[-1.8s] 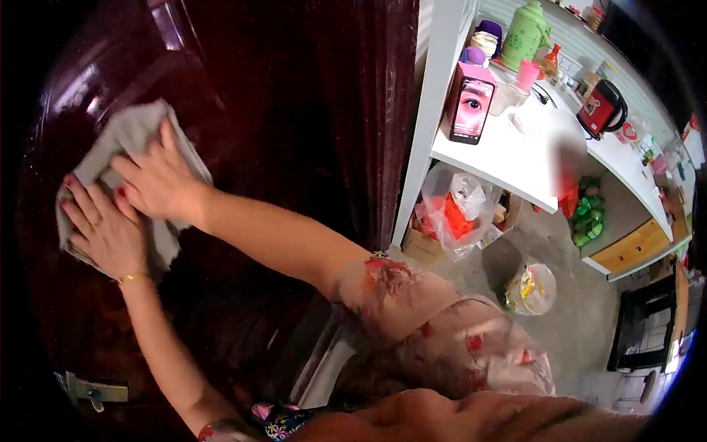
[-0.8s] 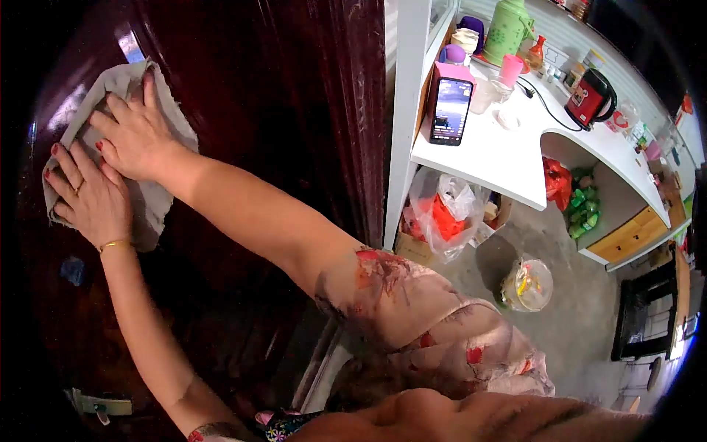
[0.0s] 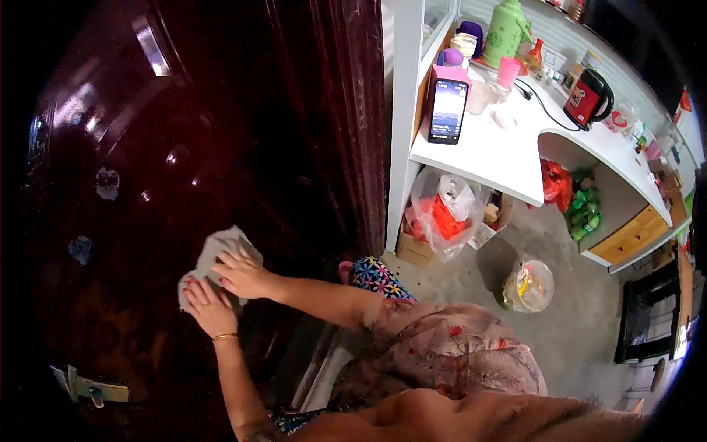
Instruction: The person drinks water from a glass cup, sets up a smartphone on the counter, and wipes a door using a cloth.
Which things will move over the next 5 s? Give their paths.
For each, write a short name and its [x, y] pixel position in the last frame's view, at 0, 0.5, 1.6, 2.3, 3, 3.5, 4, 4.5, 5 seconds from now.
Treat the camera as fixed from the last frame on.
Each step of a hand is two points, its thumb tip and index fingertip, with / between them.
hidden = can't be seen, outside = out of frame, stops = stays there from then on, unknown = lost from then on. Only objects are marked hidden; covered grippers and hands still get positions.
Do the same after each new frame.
gray cleaning cloth: [221, 271] [84, 146] [66, 220] [186, 302] [59, 224] [161, 311] [95, 284] [55, 248] [188, 317]
right hand: [224, 281]/[214, 266] [52, 151]/[51, 119] [43, 234]/[37, 208] [193, 310]/[176, 304] unknown

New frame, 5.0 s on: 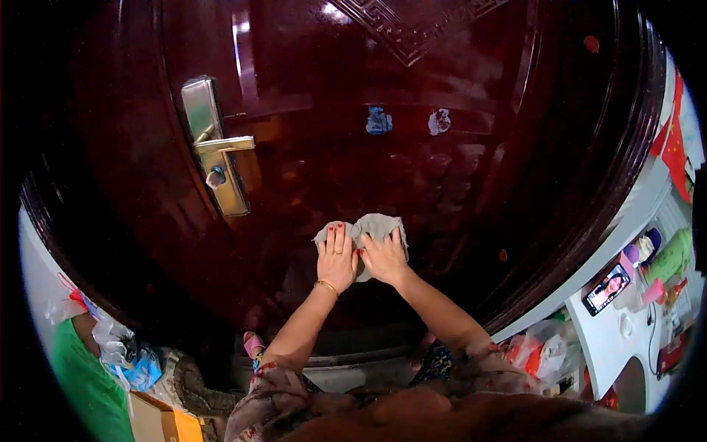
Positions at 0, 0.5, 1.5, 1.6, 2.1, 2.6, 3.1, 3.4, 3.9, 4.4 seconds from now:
gray cleaning cloth: [360, 244] [315, 53] [343, 147] [352, 91] [381, 160] [404, 203] [464, 103] [433, 208] [398, 173] [397, 131]
left hand: [355, 254]/[347, 232] [307, 35]/[287, 9] [339, 137]/[321, 110] [349, 69]/[332, 39] [378, 154]/[371, 124] [402, 198]/[398, 170] [469, 86]/[466, 55] [433, 202]/[439, 181] [392, 166]/[380, 134] [392, 120]/[386, 93]
right hand: [364, 249]/[362, 235] [310, 22]/outside [345, 137]/[343, 112] [359, 70]/[359, 42] [391, 156]/[393, 134] [407, 199]/[417, 179] [475, 85]/[485, 63] [437, 203]/[446, 190] [402, 166]/[408, 141] [401, 118]/[409, 98]

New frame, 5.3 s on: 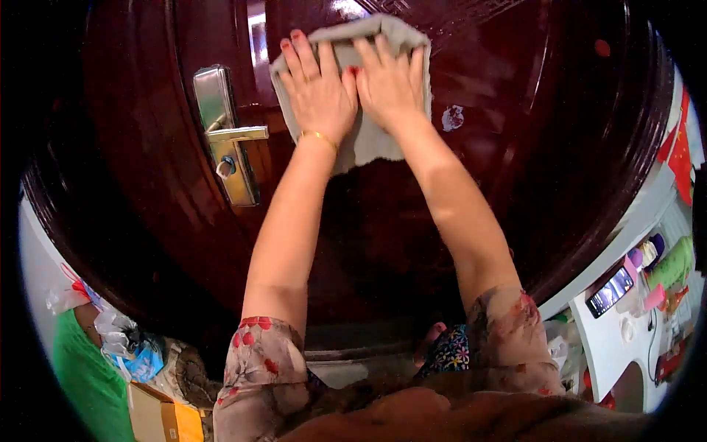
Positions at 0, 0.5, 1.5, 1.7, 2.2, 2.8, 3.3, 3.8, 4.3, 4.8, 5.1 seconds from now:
gray cleaning cloth: [353, 91] [333, 210] [372, 156] [373, 242] [357, 243] [331, 210] [364, 239] [457, 116] [429, 233] [455, 185] [487, 127]
left hand: [349, 69]/[325, 40] [327, 205]/[313, 195] [372, 145]/[359, 117] [369, 242]/[364, 228] [355, 247]/[343, 232] [321, 210]/[308, 202] [360, 251]/[345, 235] [455, 104]/[448, 73] [419, 235]/[429, 217] [442, 173]/[449, 149] [475, 114]/[496, 98]
right hand: [360, 69]/[360, 38] [339, 211]/[332, 197] [375, 147]/[377, 124] [374, 245]/[374, 233] [362, 251]/[356, 236] [326, 211]/[324, 202] [374, 252]/[368, 241] [452, 100]/[465, 78] [431, 235]/[438, 226] [452, 177]/[467, 158] [486, 113]/[503, 93]

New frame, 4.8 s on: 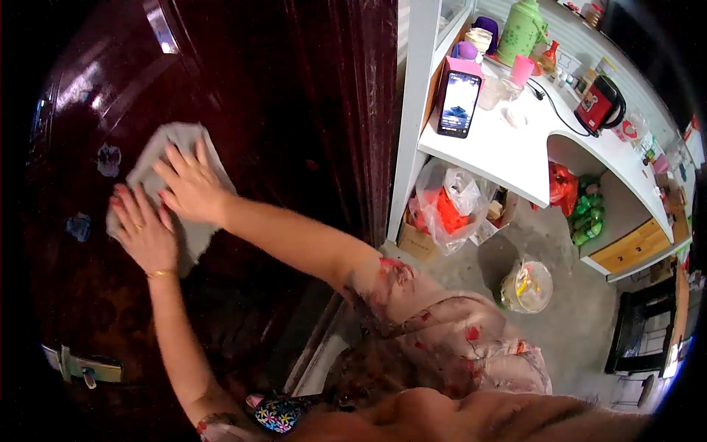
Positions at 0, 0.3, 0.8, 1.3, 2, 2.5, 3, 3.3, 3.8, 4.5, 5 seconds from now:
gray cleaning cloth: [172, 197] [139, 122] [226, 208] [198, 219] [167, 194] [201, 241] [98, 164] [147, 215] [201, 267] [85, 210] [205, 289]
left hand: [154, 202]/[134, 182] [123, 126]/[118, 95] [223, 220]/[213, 195] [193, 242]/[172, 220] [158, 208]/[138, 191] [197, 262]/[173, 251] [72, 189]/[55, 181] [137, 231]/[112, 221] [201, 283]/[173, 278] [69, 226]/[49, 221] [215, 301]/[194, 296]
right hand: [162, 195]/[159, 162] [127, 114]/[126, 77] [225, 206]/[224, 185] [191, 226]/[181, 198] [160, 200]/[152, 178] [198, 252]/[183, 233] [70, 178]/[62, 149] [137, 226]/[127, 208] [202, 278]/[183, 263] [79, 223]/[67, 200] [225, 295]/[206, 285]

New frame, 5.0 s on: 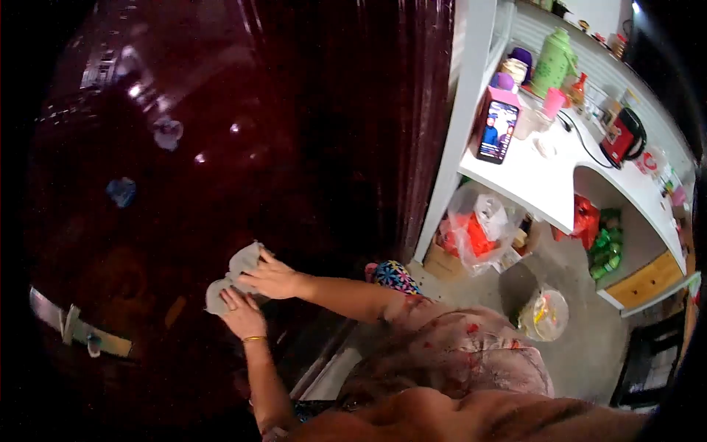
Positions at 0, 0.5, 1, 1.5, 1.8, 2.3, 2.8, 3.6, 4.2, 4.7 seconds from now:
gray cleaning cloth: [237, 281] [95, 167] [183, 244] [213, 270] [86, 163] [166, 234] [204, 279] [158, 282] [162, 254] [172, 222]
left hand: [245, 294]/[224, 285] [81, 178]/[55, 169] [182, 253]/[159, 249] [219, 278]/[197, 271] [77, 160]/[53, 149] [165, 238]/[141, 227] [208, 284]/[186, 277] [159, 287]/[138, 291] [161, 262]/[133, 254] [138, 196]/[111, 184]
right hand: [257, 289]/[240, 276] [85, 173]/[75, 135] [190, 246]/[180, 236] [225, 279]/[212, 260] [86, 153]/[75, 120] [173, 231]/[162, 214] [217, 279]/[203, 263] [164, 284]/[147, 276] [170, 247]/[154, 227] [149, 174]/[132, 152]

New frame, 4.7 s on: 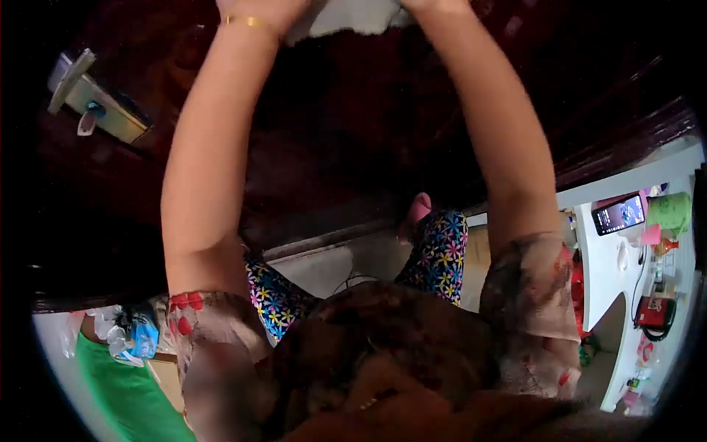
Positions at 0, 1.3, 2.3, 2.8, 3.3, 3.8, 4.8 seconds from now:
gray cleaning cloth: [345, 11] outside hidden [414, 60] outside outside outside

